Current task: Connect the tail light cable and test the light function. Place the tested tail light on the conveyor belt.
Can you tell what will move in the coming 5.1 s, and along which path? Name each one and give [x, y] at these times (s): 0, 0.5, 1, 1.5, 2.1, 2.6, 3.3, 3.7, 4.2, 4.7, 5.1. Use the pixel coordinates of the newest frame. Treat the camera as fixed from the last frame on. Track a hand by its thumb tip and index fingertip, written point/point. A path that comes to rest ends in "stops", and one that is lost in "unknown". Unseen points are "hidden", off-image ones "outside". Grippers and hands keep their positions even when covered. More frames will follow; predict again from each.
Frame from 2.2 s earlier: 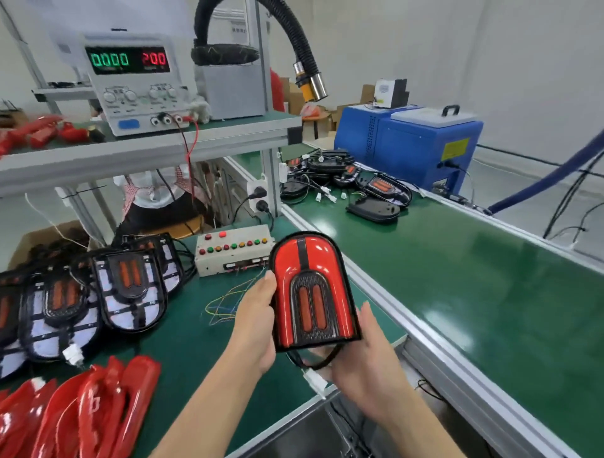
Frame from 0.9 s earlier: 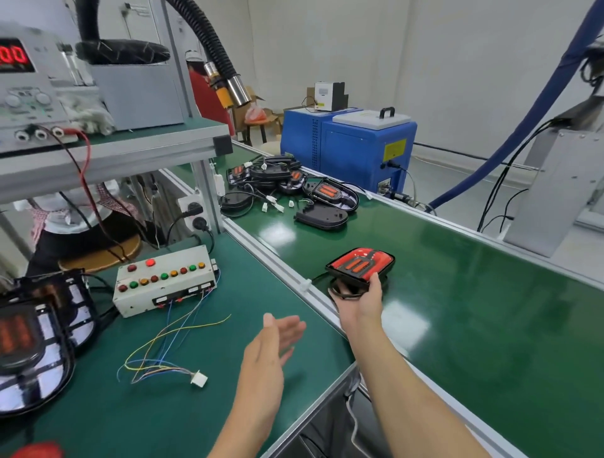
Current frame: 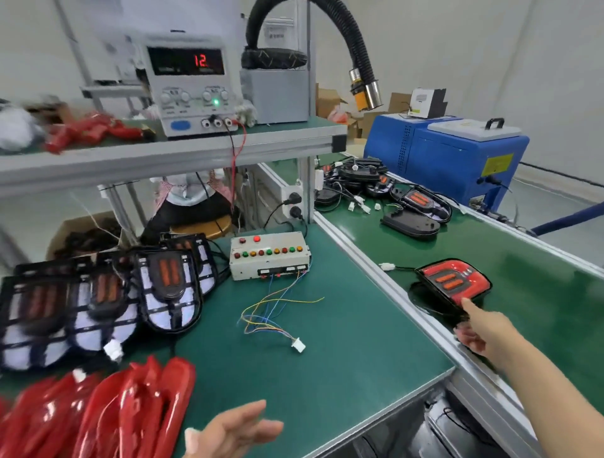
tail light with red covers: [453, 283] hidden hidden hidden [380, 365] stops
black tail light housing: [168, 286] [168, 286] [160, 288] [166, 286] [170, 234] [205, 318] [252, 433] outside stops
curved red plastic cover: [176, 397] [176, 397] [176, 397] [176, 397] [176, 397] [176, 397] [176, 397] [174, 394] [171, 392] [165, 366] [195, 327]
left hand: [194, 449]/[277, 398] outside [113, 301]/[100, 296] [142, 285]/[125, 271] [141, 226]/[130, 199] [194, 267]/[200, 250] [271, 362]/[275, 360] [189, 367]/[190, 369] [166, 415]/[158, 394] [178, 368]/[167, 403] [219, 324]/[216, 360]
right hand: [465, 302]/[464, 328] [231, 372]/[233, 376] [199, 293]/[194, 290] [190, 284]/[190, 280] [215, 252]/[203, 236] [270, 336]/[270, 336] [283, 452]/outside outside outside [177, 428]/[184, 406] [235, 351]/[248, 350]

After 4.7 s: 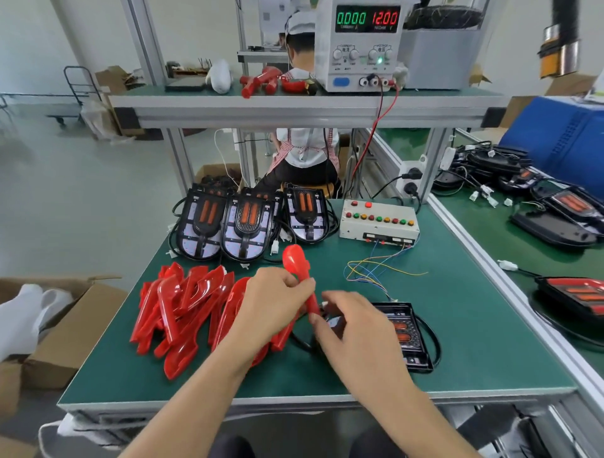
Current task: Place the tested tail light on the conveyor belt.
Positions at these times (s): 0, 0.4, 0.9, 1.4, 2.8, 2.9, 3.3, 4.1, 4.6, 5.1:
black tail light housing: [392, 337] [392, 337] [392, 337] [386, 334] [386, 332] [388, 331] [392, 332] [392, 326] [386, 325] [380, 326]
curved red plastic cover: [301, 276] [330, 253] [362, 307] [364, 312] [365, 308] [365, 309] [367, 315] [366, 312] [362, 311] [363, 307]
left hand: [309, 281]/[297, 303] [350, 256]/[340, 285] [320, 294]/[322, 295] [335, 305]/[329, 309] [337, 289]/[344, 304] [337, 291]/[343, 305] [339, 298]/[347, 303] [339, 298]/[344, 300] [330, 291]/[342, 298] [338, 310]/[337, 302]
right hand: [310, 318]/[316, 307] [357, 283]/[368, 286] [401, 303]/[398, 301] [396, 310]/[392, 308] [404, 313]/[395, 302] [403, 310]/[398, 296] [406, 309]/[399, 299] [402, 308]/[394, 296] [402, 307]/[394, 295] [409, 305]/[398, 295]

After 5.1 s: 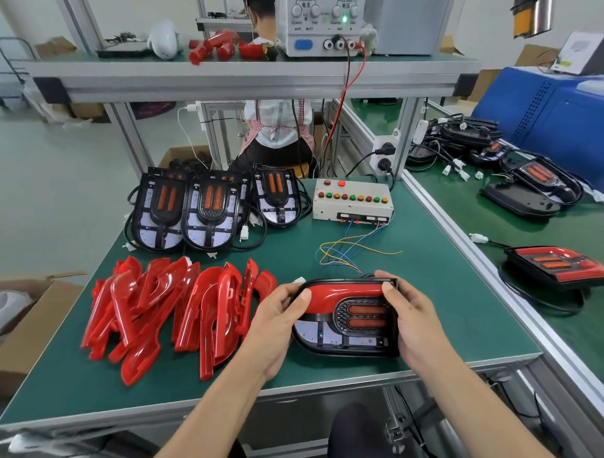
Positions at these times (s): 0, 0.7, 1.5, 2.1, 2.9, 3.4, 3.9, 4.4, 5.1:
curved red plastic cover: [335, 292] [336, 291] [335, 289] [339, 292] [342, 291] [339, 291] [344, 280] [341, 290] [342, 290]
left hand: [310, 296]/[310, 288] [318, 296]/[311, 283] [319, 302]/[310, 282] [323, 303]/[310, 279] [321, 300]/[314, 280] [320, 300]/[312, 280] [321, 303]/[312, 281] [317, 296]/[316, 282] [315, 302]/[318, 281]
right hand: [383, 285]/[372, 276] [380, 283]/[370, 275] [376, 288]/[379, 261] [389, 290]/[389, 281] [392, 287]/[392, 278] [376, 290]/[378, 284] [389, 274]/[389, 268] [381, 288]/[375, 276] [383, 287]/[375, 272]

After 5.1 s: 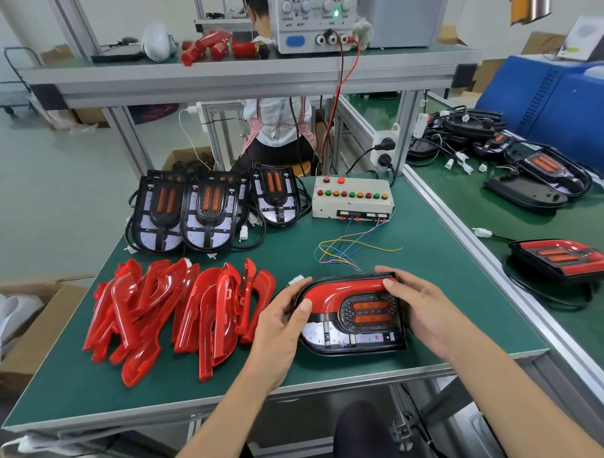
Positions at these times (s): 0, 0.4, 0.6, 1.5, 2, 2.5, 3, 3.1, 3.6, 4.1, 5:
black tail light housing: [351, 314] [350, 316] [349, 318] [351, 318] [352, 319] [349, 322] [349, 320] [349, 320] [352, 318] [351, 314] [338, 304]
curved red plastic cover: [340, 289] [339, 294] [338, 296] [341, 295] [342, 296] [331, 299] [331, 297] [330, 297] [340, 295] [340, 289] [336, 271]
left hand: [312, 301]/[315, 280] [310, 298]/[317, 280] [312, 297]/[319, 281] [322, 296]/[326, 283] [322, 297]/[325, 288] [321, 297]/[324, 288] [326, 301]/[323, 280] [327, 303]/[323, 280] [324, 312]/[319, 287] [323, 306]/[320, 282] [311, 256]/[320, 259]
right hand: [382, 285]/[374, 269] [384, 291]/[374, 275] [381, 291]/[373, 277] [383, 288]/[373, 275] [382, 289]/[373, 279] [323, 298]/[345, 296] [326, 295]/[332, 287] [326, 299]/[327, 279] [384, 282]/[374, 273] [388, 289]/[383, 273] [362, 293]/[365, 290]

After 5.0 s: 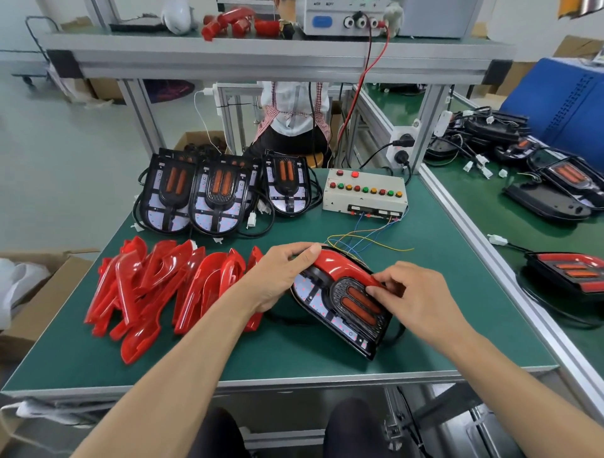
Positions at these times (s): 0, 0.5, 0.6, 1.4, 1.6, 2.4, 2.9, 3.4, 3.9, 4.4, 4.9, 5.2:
black tail light housing: [343, 300] [347, 302] [347, 302] [349, 304] [348, 305] [352, 305] [355, 305] [356, 308] [356, 308] [357, 308] [356, 302] [354, 298]
curved red plastic cover: [344, 266] [349, 269] [349, 268] [349, 269] [349, 271] [355, 273] [359, 273] [350, 274] [351, 271] [354, 270] [360, 266] [358, 260]
left hand: [320, 249]/[328, 253] [325, 248]/[333, 248] [328, 253]/[333, 248] [328, 269]/[334, 250] [328, 271]/[335, 251] [331, 264]/[340, 249] [335, 262]/[342, 255] [348, 262]/[346, 253] [345, 252]/[350, 256] [349, 253]/[354, 254] [350, 262]/[347, 253] [337, 252]/[340, 252]
right hand: [369, 291]/[373, 288] [374, 289]/[371, 285] [374, 291]/[372, 285] [375, 291]/[365, 288] [375, 293]/[365, 286] [381, 296]/[371, 286] [385, 290]/[375, 265] [349, 247]/[359, 279] [356, 249]/[365, 274] [362, 249]/[363, 268] [373, 254]/[355, 264] [383, 281]/[366, 281]

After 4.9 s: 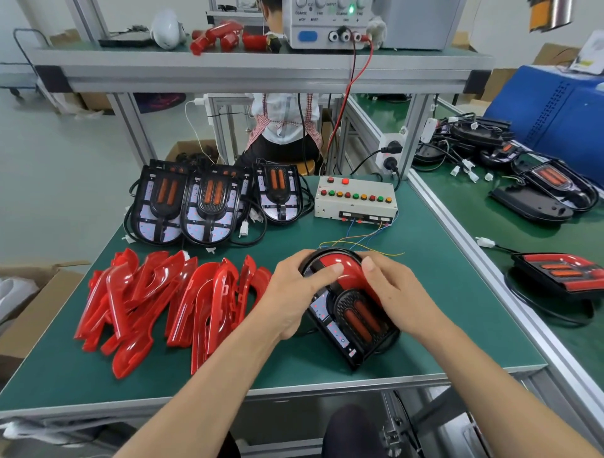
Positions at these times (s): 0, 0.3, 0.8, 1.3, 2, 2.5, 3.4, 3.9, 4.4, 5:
black tail light housing: [348, 308] [346, 305] [344, 304] [343, 303] [346, 327] [338, 319] [341, 317] [341, 314] [316, 296] [332, 304]
curved red plastic cover: [351, 273] [349, 267] [346, 266] [346, 267] [348, 292] [341, 286] [344, 286] [346, 286] [345, 285] [343, 282]
curved red plastic cover: [151, 320] [151, 320] [151, 320] [151, 320] [151, 320] [151, 320] [158, 311] [208, 226] [337, 281] [318, 293]
left hand: [341, 269]/[338, 260] [328, 259]/[331, 259] [330, 265]/[325, 264] [321, 267]/[317, 269] [246, 295]/[260, 301] [156, 299]/[147, 306] [161, 272]/[147, 282] [188, 228]/[181, 223] [340, 325]/[340, 323] [296, 272]/[307, 291]
right hand: [363, 260]/[347, 271] [374, 287]/[357, 287] [371, 280]/[356, 283] [383, 294]/[366, 277] [375, 315]/[363, 314] [362, 306]/[360, 314] [364, 313]/[371, 310] [372, 305]/[377, 302] [323, 288]/[332, 314] [318, 303]/[332, 303]

